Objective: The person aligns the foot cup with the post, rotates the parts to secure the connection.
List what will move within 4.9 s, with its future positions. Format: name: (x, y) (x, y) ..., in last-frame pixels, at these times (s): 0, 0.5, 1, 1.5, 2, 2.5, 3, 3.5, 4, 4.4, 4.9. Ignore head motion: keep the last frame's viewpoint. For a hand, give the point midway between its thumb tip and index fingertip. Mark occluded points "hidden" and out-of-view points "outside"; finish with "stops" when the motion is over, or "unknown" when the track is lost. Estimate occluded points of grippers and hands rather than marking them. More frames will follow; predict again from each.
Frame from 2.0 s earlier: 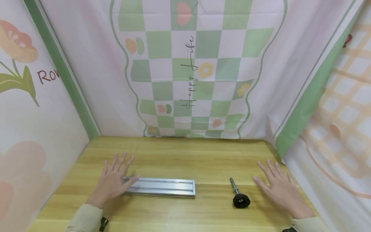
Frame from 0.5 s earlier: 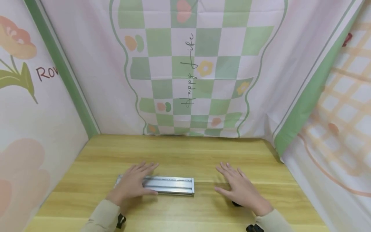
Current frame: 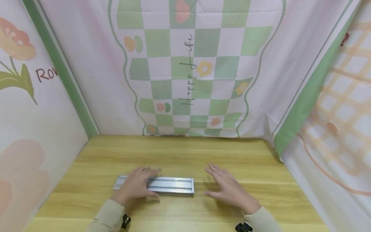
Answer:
silver aluminum post: (154, 185) (154, 185) (154, 185) (154, 185) (155, 185) (158, 183) (163, 177) (170, 172) (176, 168) (180, 164) (183, 161)
left hand: (169, 183) (169, 186) (168, 185) (169, 186) (169, 186) (171, 183) (173, 178) (178, 173) (182, 170) (186, 167) (190, 164)
right hand: (213, 180) (204, 185) (198, 186) (197, 188) (197, 188) (200, 184) (203, 177) (205, 168) (207, 160) (208, 153) (210, 146)

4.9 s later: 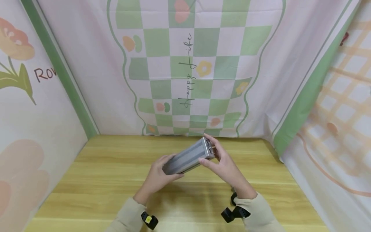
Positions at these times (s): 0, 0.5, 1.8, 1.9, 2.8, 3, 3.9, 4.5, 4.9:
silver aluminum post: (183, 161) (186, 159) (193, 162) stops
left hand: (189, 164) (193, 162) (199, 158) (199, 158) (201, 163) (202, 162) (202, 159) (201, 142) (202, 138)
right hand: (210, 146) (212, 141) (207, 140) (207, 140) (205, 139) (206, 137) (207, 138) (207, 136) (206, 135)

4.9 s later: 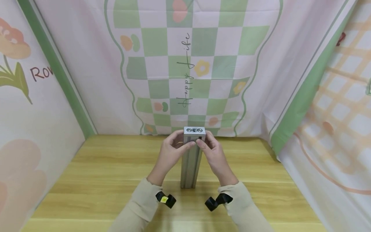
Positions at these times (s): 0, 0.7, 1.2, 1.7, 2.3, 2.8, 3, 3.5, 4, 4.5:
black foot cup with threaded stem: hidden (234, 189) (234, 189) (234, 189) (234, 189) (234, 194) (234, 193) (235, 192) (235, 177) (237, 164)
right hand: (204, 135) (213, 132) (223, 150) (236, 170) (244, 189) (242, 195) (243, 194) (245, 191) (246, 177) (250, 163)

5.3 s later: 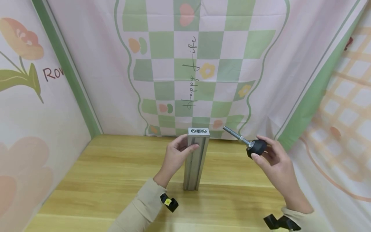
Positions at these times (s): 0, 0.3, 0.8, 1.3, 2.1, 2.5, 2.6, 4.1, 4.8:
black foot cup with threaded stem: (250, 144) (242, 140) (231, 135) (226, 126) (214, 114) (208, 110) (209, 108) (201, 108) (202, 110)
right hand: (263, 147) (255, 142) (245, 136) (241, 126) (221, 111) (215, 106) (214, 104) (202, 99) (207, 99)

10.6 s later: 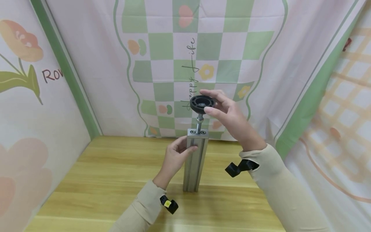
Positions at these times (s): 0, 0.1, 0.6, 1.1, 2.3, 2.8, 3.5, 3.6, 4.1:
right hand: (211, 99) (208, 99) (209, 93) (210, 96) (201, 99) (210, 95) (208, 98) stops

